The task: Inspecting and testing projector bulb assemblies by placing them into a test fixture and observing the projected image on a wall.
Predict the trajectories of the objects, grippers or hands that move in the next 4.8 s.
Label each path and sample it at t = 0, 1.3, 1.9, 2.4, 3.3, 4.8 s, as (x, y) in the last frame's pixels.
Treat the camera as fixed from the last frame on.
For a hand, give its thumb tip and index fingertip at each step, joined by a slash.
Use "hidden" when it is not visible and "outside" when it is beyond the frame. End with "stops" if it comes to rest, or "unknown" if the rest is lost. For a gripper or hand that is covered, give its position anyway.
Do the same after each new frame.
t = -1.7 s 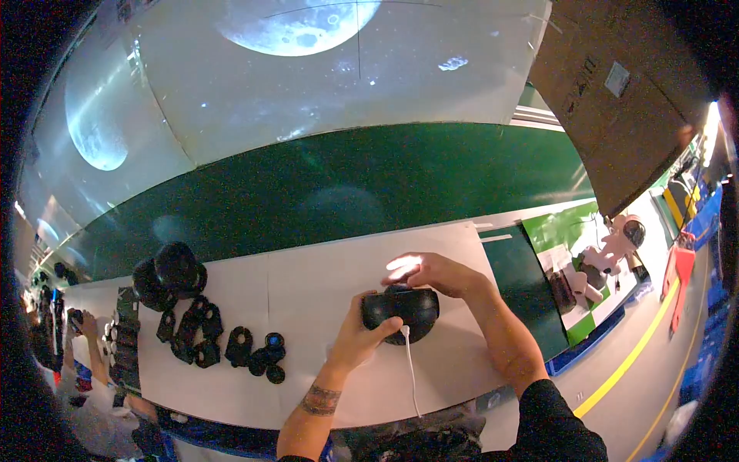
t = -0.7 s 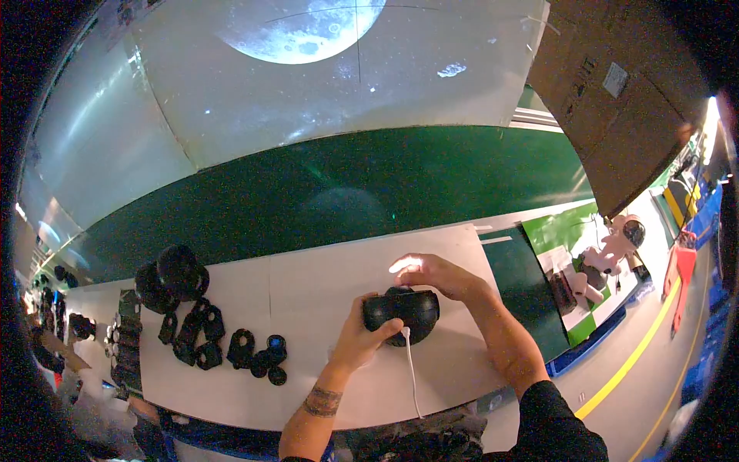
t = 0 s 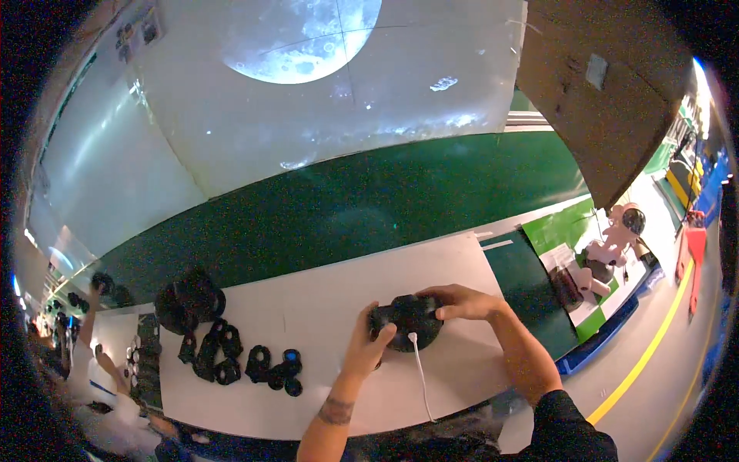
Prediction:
black round projector: (408, 321) (407, 321) (395, 323) (393, 319) (322, 232) (277, 242)
white power cable: (423, 377) (423, 377) (423, 377) (423, 377) (419, 388) (466, 388)
left hand: (395, 325)/(377, 304) (403, 330)/(382, 304) (394, 329)/(380, 305) (411, 335)/(378, 299) (321, 231)/(310, 224) (378, 339)/(376, 286)
right hand: (434, 318)/(416, 296) (437, 319)/(419, 296) (437, 318)/(418, 296) (434, 328)/(428, 292) (399, 352)/(398, 348) (444, 367)/(438, 354)

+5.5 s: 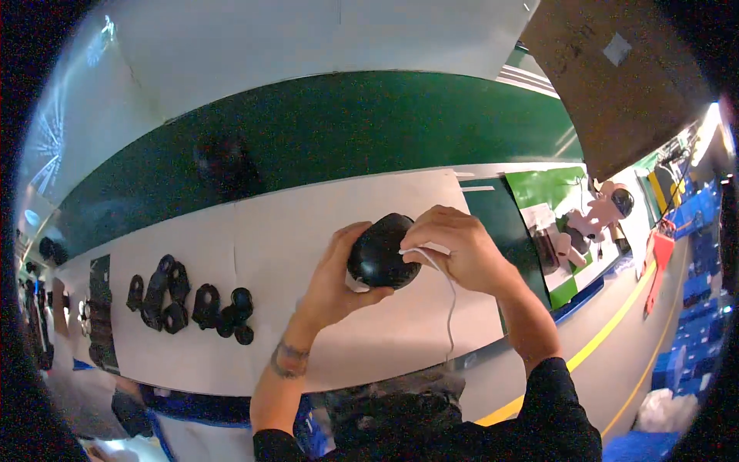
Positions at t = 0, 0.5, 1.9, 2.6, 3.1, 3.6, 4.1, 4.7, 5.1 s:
black round projector: (383, 253) (388, 258) (379, 280) (377, 279) (387, 284) (382, 285) (369, 281) (357, 275) (356, 285)
white power cable: (451, 291) (436, 301) (408, 347) stops
left hand: (388, 290)/(369, 227) (384, 293)/(376, 225) (318, 326)/(309, 296) (318, 329)/(305, 304) (314, 324)/(313, 305) (339, 300)/(318, 271) (371, 298)/(327, 261) (361, 302)/(335, 250) (364, 307)/(343, 256)
right hand: (411, 254)/(411, 245) (402, 266)/(395, 221) (393, 321)/(407, 267) (395, 314)/(402, 243) (396, 321)/(405, 244) (395, 318)/(404, 244) (385, 315)/(397, 241) (406, 245)/(389, 219) (366, 262)/(348, 240)

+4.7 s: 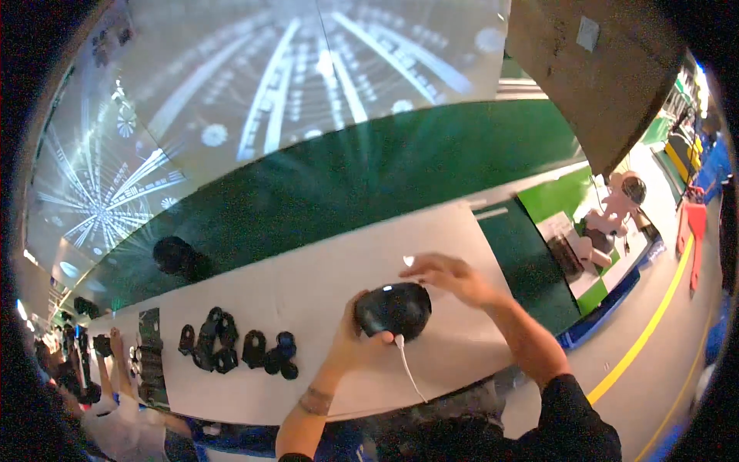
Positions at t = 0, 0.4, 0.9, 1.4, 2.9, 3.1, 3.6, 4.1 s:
right hand: (424, 282)/(408, 261) (393, 300)/(377, 282) (385, 297)/(369, 274) (395, 296)/(373, 276) (394, 296)/(378, 268) stops

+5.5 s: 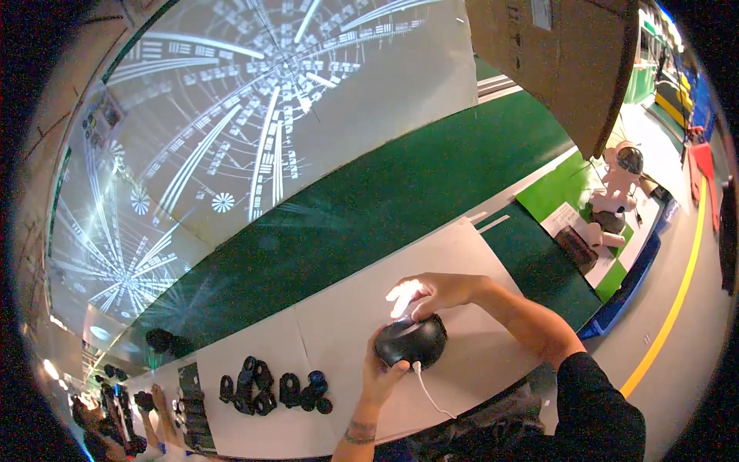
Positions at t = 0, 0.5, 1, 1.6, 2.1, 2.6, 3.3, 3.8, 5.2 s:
left hand: (408, 364)/(385, 326) (404, 361)/(386, 326) (401, 357)/(388, 330) (404, 354)/(391, 327) (404, 347)/(394, 326) (403, 350)/(394, 329) (399, 342)/(394, 324) (400, 342)/(395, 328) (383, 349)/(375, 327)
right hand: (410, 322)/(389, 300) (408, 324)/(393, 303) (402, 323)/(393, 306) (406, 316)/(400, 310) (408, 313)/(402, 297) (406, 318)/(405, 311) (407, 308)/(394, 292) (403, 311)/(402, 285) (423, 302)/(416, 293)

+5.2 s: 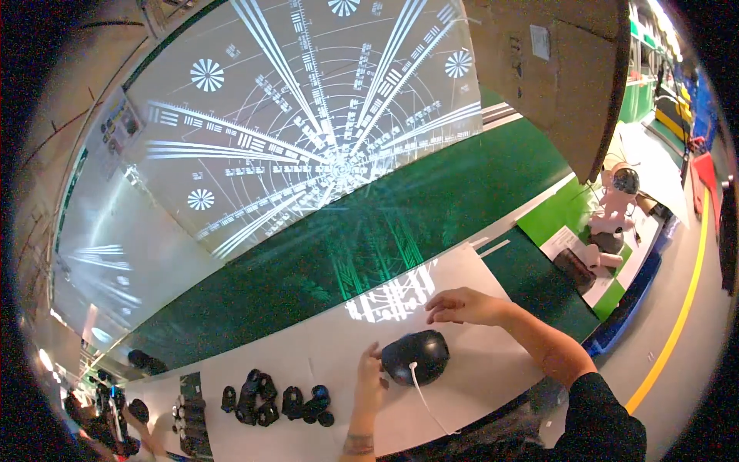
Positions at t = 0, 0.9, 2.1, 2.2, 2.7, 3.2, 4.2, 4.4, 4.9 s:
left hand: (389, 363)/(382, 345) (348, 355)/(359, 350) (380, 365)/(377, 350) (382, 368)/(379, 349) (389, 376)/(383, 354) (399, 383)/(387, 346) (426, 397)/(395, 345) (425, 399)/(394, 347) (424, 395)/(397, 338)
right hand: (433, 316)/(427, 311) (451, 297)/(446, 294) (449, 351)/(426, 313) (448, 354)/(424, 316) (445, 365)/(422, 324) (446, 376)/(419, 334) (430, 393)/(401, 358) stops

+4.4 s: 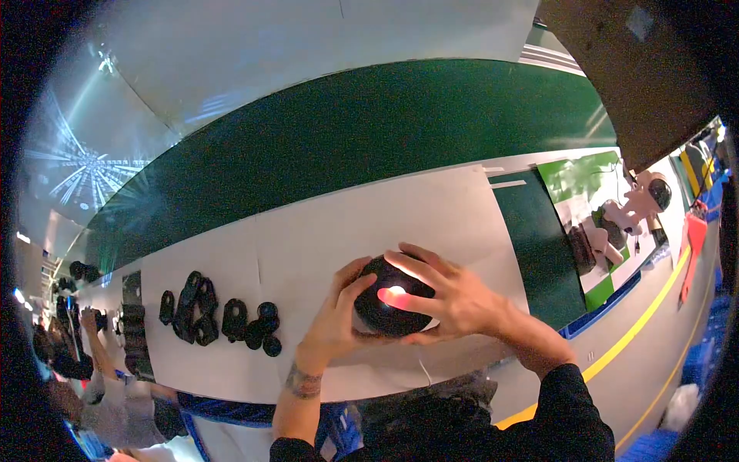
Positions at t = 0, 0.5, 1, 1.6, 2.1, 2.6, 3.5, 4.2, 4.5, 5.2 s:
black round projector: (394, 298) (395, 298) (396, 296) (398, 297) (403, 298) (409, 296) (407, 295) (412, 296) (406, 298) (404, 314)
white slide holder with round disc: hidden hidden hidden hidden hidden (371, 314) (362, 311) (336, 316) (329, 327) (329, 327)
left hand: (396, 335)/(376, 274) (397, 333)/(382, 262) (400, 339)/(364, 259) (402, 340)/(367, 259) (402, 341)/(365, 252) (376, 318)/(372, 300) (356, 313)/(361, 302) (319, 331)/(317, 320) (306, 350)/(300, 336) (241, 332)/(226, 317)
right hand: (406, 337)/(384, 296) (406, 339)/(387, 297) (406, 339)/(388, 297) (408, 343)/(388, 297) (410, 319)/(413, 237) (431, 315)/(419, 239) (424, 310)/(421, 234) (432, 308)/(425, 233) (431, 309)/(420, 234) (295, 318)/(264, 293)

